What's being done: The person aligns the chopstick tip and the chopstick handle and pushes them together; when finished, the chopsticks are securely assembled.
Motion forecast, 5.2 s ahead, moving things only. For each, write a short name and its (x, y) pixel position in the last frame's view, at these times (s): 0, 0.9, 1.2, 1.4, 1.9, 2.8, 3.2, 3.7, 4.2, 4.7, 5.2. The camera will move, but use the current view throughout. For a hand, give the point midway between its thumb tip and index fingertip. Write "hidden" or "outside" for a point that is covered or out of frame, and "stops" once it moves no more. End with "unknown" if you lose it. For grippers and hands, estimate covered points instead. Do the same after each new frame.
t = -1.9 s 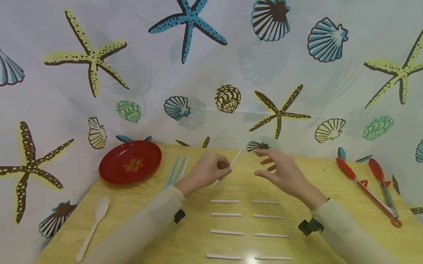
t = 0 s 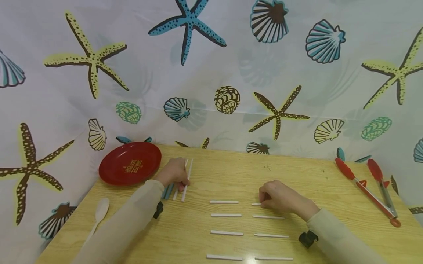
white chopstick handle: (224, 202) (226, 202) (226, 202) (225, 197) (231, 177) (232, 176) (232, 177) (233, 177) (233, 176) (227, 178) (226, 182)
white chopstick tip: (260, 205) (261, 203) (264, 198) (264, 193) (260, 178) (258, 177) (258, 177) (257, 176) (255, 169) (245, 157) (234, 153)
left hand: (179, 177) (217, 192) (217, 196) (216, 190) (223, 174) (225, 172) (224, 173) (222, 174) (220, 173) stops
right hand: (245, 197) (245, 195) (244, 191) (244, 186) (242, 176) (242, 173) (241, 174) (239, 173) (238, 172) (238, 186) (239, 199)

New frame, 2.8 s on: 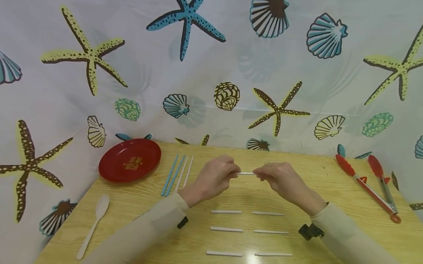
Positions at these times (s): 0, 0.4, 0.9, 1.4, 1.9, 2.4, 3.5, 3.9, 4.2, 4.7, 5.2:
white chopstick handle: (231, 173) (232, 174) (233, 174) (233, 173) (226, 175) (226, 179) (197, 188) (193, 187) (192, 187) stops
white chopstick tip: (258, 174) (257, 175) (256, 173) (255, 166) (244, 154) (234, 150) (202, 167) (198, 167) stops
left hand: (225, 170) (224, 170) (222, 171) (219, 170) (220, 170) (218, 169) (191, 177) (187, 177) (186, 177) (184, 174) (216, 196)
right hand: (242, 170) (241, 171) (239, 170) (238, 169) (238, 183) (239, 196) (244, 205) stops

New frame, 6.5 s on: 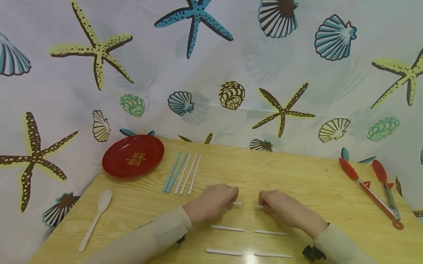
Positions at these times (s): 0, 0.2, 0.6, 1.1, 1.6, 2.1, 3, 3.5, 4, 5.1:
white chopstick handle: (229, 204) (229, 203) (230, 187) (236, 177) (236, 178) (237, 177) (235, 188) (224, 187) (208, 188) (199, 185)
white chopstick tip: (266, 208) (266, 204) (268, 192) (264, 180) (262, 179) (261, 178) (257, 178) (237, 162) (216, 166) (204, 164)
left hand: (220, 196) (221, 194) (223, 182) (228, 174) (229, 174) (230, 173) (228, 184) (217, 176) (202, 176) (190, 174)
right hand: (245, 198) (246, 196) (247, 187) (244, 176) (244, 176) (243, 175) (241, 174) (242, 202) (246, 219) (250, 223)

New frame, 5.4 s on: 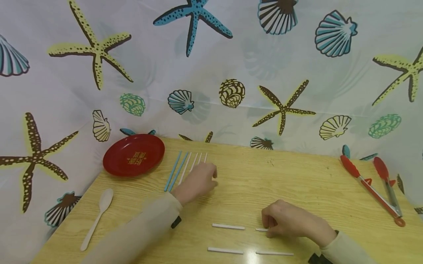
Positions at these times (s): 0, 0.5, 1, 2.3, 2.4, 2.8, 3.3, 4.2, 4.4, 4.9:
white chopstick handle: (229, 226) (231, 227) (231, 229) (236, 183) (236, 183) (237, 184) (237, 185) (239, 187) (239, 186) (235, 184)
white chopstick tip: (266, 230) (268, 230) (268, 229) (265, 186) (265, 185) (265, 186) (264, 187) (265, 188) (264, 185) (259, 170)
left hand: (206, 177) (226, 222) (223, 222) (230, 181) (230, 181) (230, 182) (231, 182) (232, 182) (228, 181) (226, 182)
right hand: (250, 221) (250, 221) (251, 221) (250, 182) (249, 182) (248, 183) (246, 183) (245, 183) (244, 181) (243, 175)

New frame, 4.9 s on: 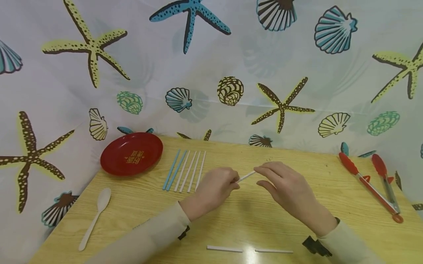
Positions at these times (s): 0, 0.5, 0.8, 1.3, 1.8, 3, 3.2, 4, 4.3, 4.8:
white chopstick handle: (234, 183) (226, 187) (228, 188) (219, 190) (212, 187) (207, 183) stops
white chopstick tip: (257, 169) (243, 158) (238, 160) (224, 164) (216, 163) (210, 162) stops
white chopstick handle: (225, 249) (225, 249) (225, 249) (225, 249) (225, 249) (225, 249) (225, 249) (228, 250) (228, 250) (232, 219)
white chopstick tip: (274, 251) (274, 251) (274, 251) (274, 251) (274, 251) (274, 251) (274, 251) (267, 251) (267, 251) (268, 224)
left hand: (225, 181) (224, 177) (221, 176) (210, 176) (203, 175) (207, 175) (222, 208) (219, 242) (219, 240) (225, 214)
right hand: (241, 173) (244, 215) (247, 233) (251, 238) (253, 239) (252, 237) (253, 238) (252, 240) (251, 239) (247, 214)

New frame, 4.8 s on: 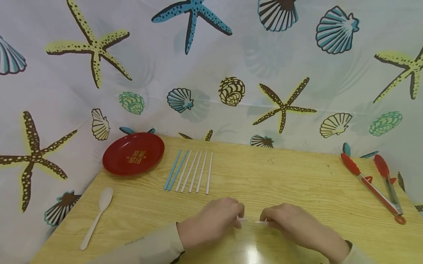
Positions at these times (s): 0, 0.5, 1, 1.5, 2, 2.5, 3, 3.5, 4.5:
white chopstick handle: (233, 219) (238, 196) (238, 196) (239, 196) (239, 197) (239, 195) (236, 193) (227, 188) (218, 184)
white chopstick tip: (270, 223) (269, 199) (268, 199) (266, 198) (265, 198) (265, 195) (249, 178) (231, 162) (221, 161)
left hand: (226, 214) (230, 194) (231, 193) (232, 193) (230, 192) (228, 189) (225, 189) (218, 173) (208, 171)
right hand: (248, 214) (247, 193) (247, 193) (246, 191) (243, 192) (242, 187) (234, 175) (217, 161) (209, 161)

